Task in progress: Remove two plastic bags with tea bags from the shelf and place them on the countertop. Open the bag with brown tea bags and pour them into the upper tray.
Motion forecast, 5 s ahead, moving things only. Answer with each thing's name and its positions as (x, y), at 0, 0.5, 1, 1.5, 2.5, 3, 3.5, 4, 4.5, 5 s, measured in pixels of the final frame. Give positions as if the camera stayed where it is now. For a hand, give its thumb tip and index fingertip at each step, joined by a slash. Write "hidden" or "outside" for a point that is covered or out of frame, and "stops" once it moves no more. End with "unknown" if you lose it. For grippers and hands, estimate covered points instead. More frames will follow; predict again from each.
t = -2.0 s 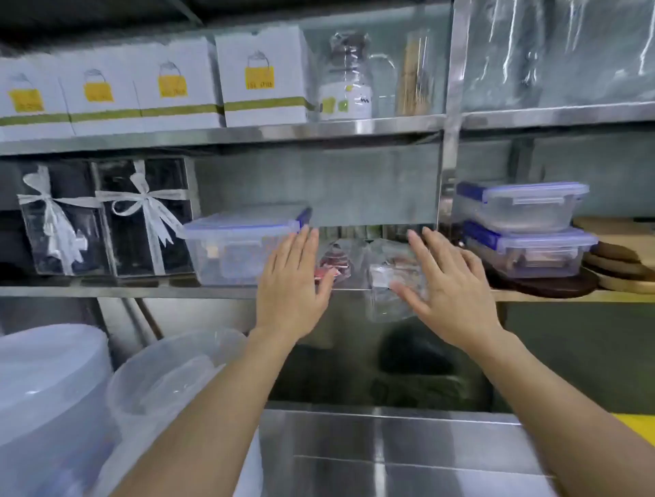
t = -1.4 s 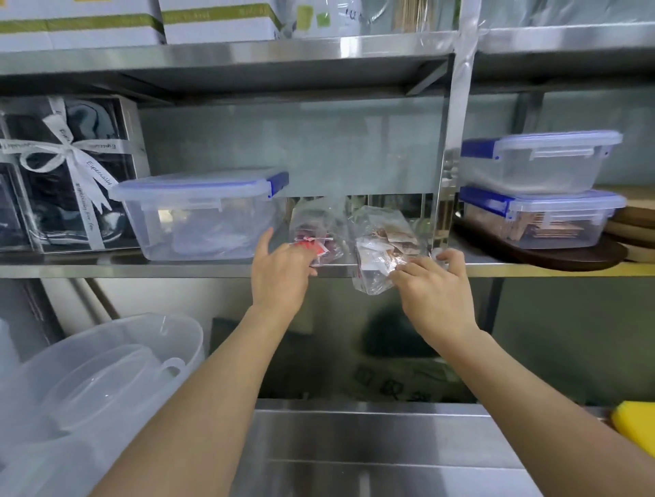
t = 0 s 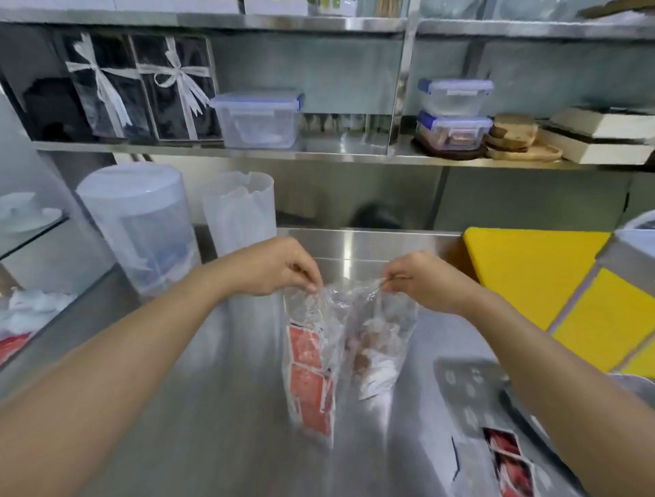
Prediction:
clear plastic bag for brown tea bags: (381, 338) (414, 480) (394, 424) (381, 413) (377, 408) (372, 431) (388, 408) (357, 316) (353, 369) (346, 357)
clear plastic bag for red tea bags: (312, 364) (308, 460) (297, 408) (291, 420) (283, 432) stops
bunch of brown tea bags: (377, 357) (402, 496) (382, 437) (371, 417) (376, 430) (368, 487) (363, 469) (380, 397) (365, 397) (356, 389)
bunch of red tea bags: (309, 379) (302, 478) (300, 431) (298, 444) stops
left hand: (317, 293)/(326, 294) (309, 376)/(316, 379) (309, 313)/(314, 316) (304, 333)/(307, 334) (380, 372)/(397, 387) (405, 373)/(403, 365) (433, 383)/(403, 304) (372, 242)/(348, 229) (405, 335)/(426, 254) (349, 270)/(368, 270)
right hand: (381, 284)/(382, 291) (401, 368)/(403, 374) (391, 329)/(386, 335) (368, 331)/(370, 334) (360, 397)/(386, 369) (403, 376)/(396, 385) (408, 287)/(401, 311) (384, 346)/(384, 320) (384, 364)/(393, 314) (372, 367)/(374, 376)

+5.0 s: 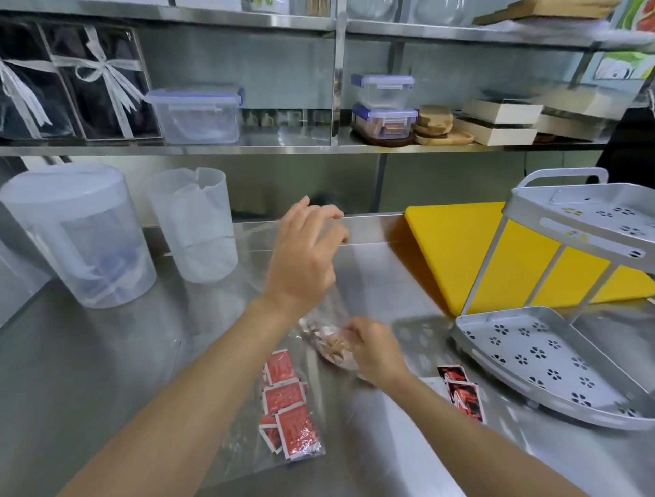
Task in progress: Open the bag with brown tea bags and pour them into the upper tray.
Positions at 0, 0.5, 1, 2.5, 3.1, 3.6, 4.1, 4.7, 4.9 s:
clear plastic bag for brown tea bags: (322, 318) (319, 285) (331, 274) (358, 291) (356, 290) (377, 308) (379, 264) (561, 117) outside
bunch of brown tea bags: (334, 345) (354, 347) (346, 315) (364, 336) (354, 331) (394, 341) (411, 313) (585, 184) outside
left hand: (318, 239)/(334, 237) (329, 296)/(336, 291) (330, 237)/(322, 235) (348, 249)/(343, 256) (362, 239)/(353, 247) (411, 291)/(388, 244) (443, 214)/(427, 229) outside outside
right hand: (344, 328)/(346, 337) (346, 288)/(347, 291) (370, 285)/(371, 297) (404, 254)/(404, 263) (402, 297)/(401, 287) (396, 288)/(394, 292) (434, 331)/(432, 328) (595, 244)/(600, 240) outside

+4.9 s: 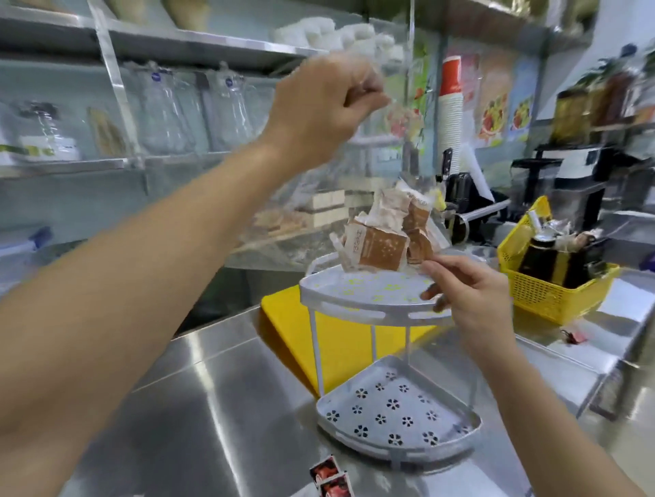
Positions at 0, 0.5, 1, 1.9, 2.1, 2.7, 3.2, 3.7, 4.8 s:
clear plastic bag for brown tea bags: (353, 190) (452, 215) (419, 240) (436, 213) (434, 222) (437, 246) (424, 196) (409, 172) (443, 208)
bunch of brown tea bags: (389, 234) (476, 235) (436, 252) (442, 215) (441, 230) (428, 263) (419, 205) (410, 229) (421, 278)
left hand: (390, 86)/(376, 95) (413, 151)/(412, 161) (322, 208)/(295, 194) (362, 165)/(307, 171) (371, 221)/(360, 217) (374, 269)/(361, 264) (333, 185)/(343, 189) (323, 160)/(328, 162) (398, 243)/(397, 251)
right hand: (424, 264)/(424, 262) (532, 227)/(539, 225) (485, 197)/(484, 197) (478, 132)/(481, 133) (475, 151)/(479, 156) (477, 241)/(470, 242) (477, 172)/(474, 178) (468, 140)/(467, 150) (480, 212)/(471, 245)

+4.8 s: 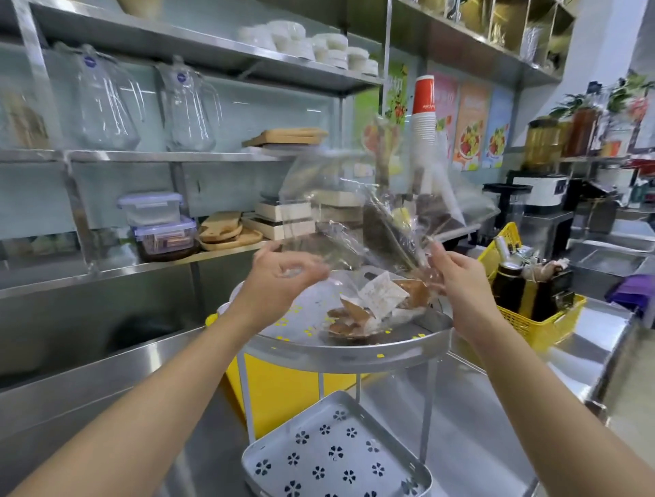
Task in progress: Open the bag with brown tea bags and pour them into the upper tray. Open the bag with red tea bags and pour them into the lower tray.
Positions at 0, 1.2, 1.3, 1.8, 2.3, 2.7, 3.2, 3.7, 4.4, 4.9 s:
clear plastic bag for brown tea bags: (374, 231) (310, 163) (286, 160) (54, 307) outside outside outside stops
bunch of brown tea bags: (374, 305) (349, 310) stops
left hand: (331, 268)/(330, 278) (225, 148)/(227, 164) (204, 142)/(206, 157) (6, 296)/outside outside outside outside outside outside outside
right hand: (430, 237)/(421, 274) (419, 97)/(420, 121) (404, 78)/(404, 103) (237, 235)/(245, 253) (151, 425)/(164, 444) outside outside outside outside outside

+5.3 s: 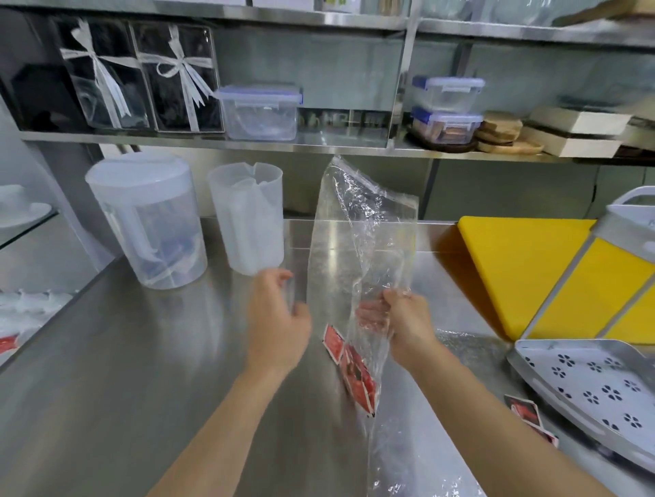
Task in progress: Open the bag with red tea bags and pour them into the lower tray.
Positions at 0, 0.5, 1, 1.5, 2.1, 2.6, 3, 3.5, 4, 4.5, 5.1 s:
clear plastic bag for red tea bags: (358, 277) (360, 274) (329, 296) (331, 300) (308, 294) (309, 285) (392, 299) (533, 335) outside outside outside
bunch of red tea bags: (351, 369) (355, 375) (341, 356) (354, 351) (343, 350) (363, 348) (435, 368) (583, 426) outside outside outside
left hand: (302, 299)/(290, 273) (347, 311)/(352, 331) (371, 277)/(359, 278) (349, 272)/(340, 276) (347, 249)/(334, 253) (374, 233)/(364, 243) (445, 254)/(425, 215) (648, 390)/(527, 260) outside outside outside
right hand: (382, 292)/(369, 295) (344, 279)/(348, 279) (346, 312)/(350, 326) (385, 323)/(379, 318) (400, 289)/(391, 290) (389, 322)/(385, 316) (462, 322)/(451, 325) (650, 395)/(625, 391) outside outside outside

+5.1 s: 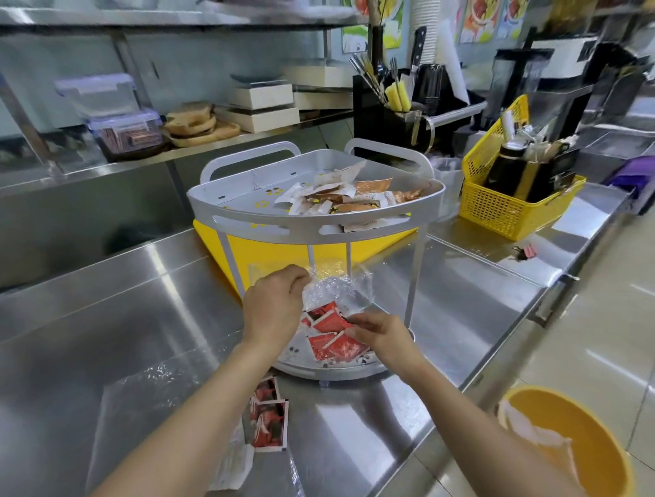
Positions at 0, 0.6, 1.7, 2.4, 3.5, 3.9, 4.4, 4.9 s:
clear plastic bag for red tea bags: (327, 302) (322, 294) (328, 304) (326, 332) (315, 345) (304, 311) (311, 352) (303, 310)
bunch of red tea bags: (335, 333) (333, 316) (332, 335) (341, 358) (323, 361) (339, 324) (326, 364) (334, 325)
left hand: (302, 273)/(309, 274) (293, 292)/(298, 298) (300, 285)/(295, 280) (280, 346)/(269, 360) (288, 350)/(287, 358) (255, 301)/(260, 304) (264, 383)/(270, 372) (248, 293)/(264, 300)
right hand: (346, 332)/(344, 322) (347, 290)/(341, 285) (360, 276)/(359, 295) (371, 340)/(367, 338) (351, 342)/(345, 357) (357, 302)/(344, 300) (360, 376)/(353, 368) (350, 278)/(335, 293)

